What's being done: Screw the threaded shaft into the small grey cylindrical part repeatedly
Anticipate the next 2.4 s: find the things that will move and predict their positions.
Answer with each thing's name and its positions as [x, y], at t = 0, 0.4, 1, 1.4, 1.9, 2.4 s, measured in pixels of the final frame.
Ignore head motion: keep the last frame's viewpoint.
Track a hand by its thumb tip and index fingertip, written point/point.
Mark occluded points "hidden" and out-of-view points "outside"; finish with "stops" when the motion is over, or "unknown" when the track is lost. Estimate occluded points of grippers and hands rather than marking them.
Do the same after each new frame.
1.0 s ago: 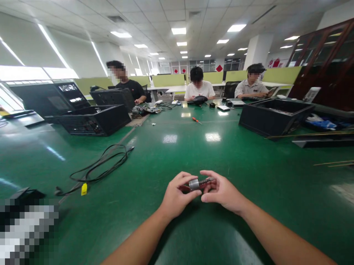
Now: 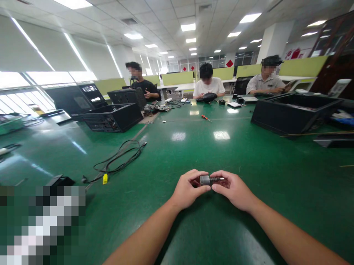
grey cylindrical part with shaft: [205, 180] [203, 179] [201, 187] [201, 187] stops
left hand: [212, 189]/[209, 176] [208, 187]/[207, 175] [206, 195]/[205, 184] [206, 194]/[205, 183] stops
right hand: [212, 187]/[209, 179] [211, 184]/[208, 181] [210, 190]/[208, 188] [212, 189]/[210, 187] [215, 189]/[213, 186] [216, 188]/[215, 186]

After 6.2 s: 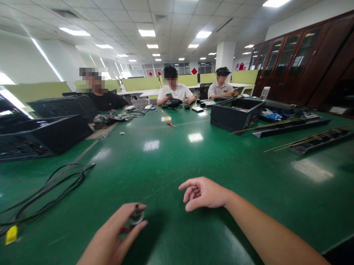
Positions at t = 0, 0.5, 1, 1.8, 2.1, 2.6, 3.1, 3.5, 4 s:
grey cylindrical part with shaft: [137, 216] [176, 196] [178, 195] [178, 196] [178, 196] [178, 195] stops
small black coil spring: [137, 211] [185, 191] [187, 192] [188, 193] [188, 193] [188, 192] [188, 191] [190, 190] [193, 188]
left hand: [157, 217]/[158, 205] [180, 200]/[183, 190] [182, 200]/[183, 188] [182, 201]/[183, 190] [182, 201]/[183, 190] [181, 200]/[182, 189] stops
right hand: [187, 216]/[179, 193] [188, 203]/[185, 189] [187, 198]/[184, 194] [188, 196]/[186, 195] [188, 196]/[186, 195] [189, 195]/[188, 194] [190, 194]/[188, 193] stops

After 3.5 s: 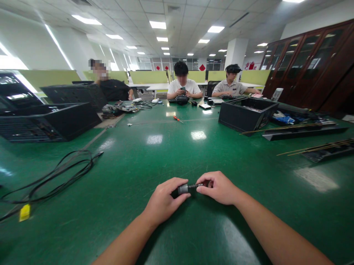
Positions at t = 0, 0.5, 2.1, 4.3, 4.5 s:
small black coil spring: [197, 185] [200, 184] [202, 179] hidden hidden
right hand: [198, 189]/[196, 188] [198, 189]/[196, 188] [203, 182]/[201, 182] [203, 217]/[193, 206] [203, 217]/[193, 205]

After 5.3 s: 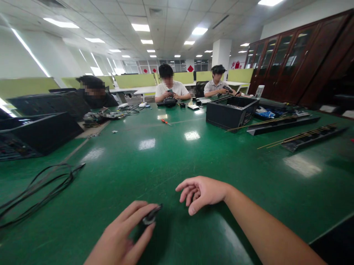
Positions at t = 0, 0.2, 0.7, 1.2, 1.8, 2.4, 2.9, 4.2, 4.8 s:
grey cylindrical part with shaft: [149, 219] [176, 192] [168, 193] [172, 197] [173, 198] [172, 198] [172, 198] stops
small black coil spring: [155, 211] [185, 189] [177, 190] [182, 193] stops
left hand: [157, 223]/[161, 206] [179, 198]/[184, 182] [170, 198]/[173, 186] [174, 202]/[177, 191] [175, 203]/[178, 191] [175, 202]/[177, 190] stops
right hand: [192, 220]/[176, 193] [189, 204]/[181, 173] [180, 209]/[177, 184] [180, 203]/[179, 196] [180, 200]/[179, 198] [181, 199]/[180, 197] [182, 198]/[180, 196] [184, 197]/[183, 196] [185, 195]/[183, 194]

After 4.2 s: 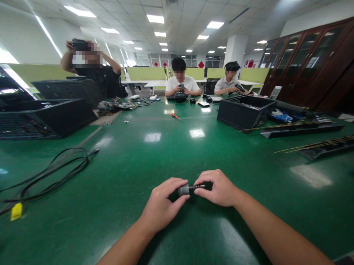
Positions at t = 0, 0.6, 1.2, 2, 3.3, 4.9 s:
small black coil spring: [195, 187] [196, 186] [198, 185] [199, 184] [201, 182] [204, 180]
right hand: [196, 192]/[195, 190] [197, 190]/[195, 189] [197, 189]/[196, 188] [198, 188]/[196, 187] [199, 187]/[198, 186] [202, 185]/[201, 184]

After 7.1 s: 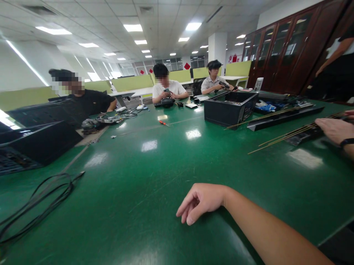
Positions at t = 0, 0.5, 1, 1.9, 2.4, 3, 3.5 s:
right hand: [189, 232]/[176, 219] [190, 231]/[176, 219] [192, 226]/[177, 198] [184, 215]/[180, 204] [180, 208]/[180, 206] [182, 206]/[182, 205] [182, 206]/[182, 205]

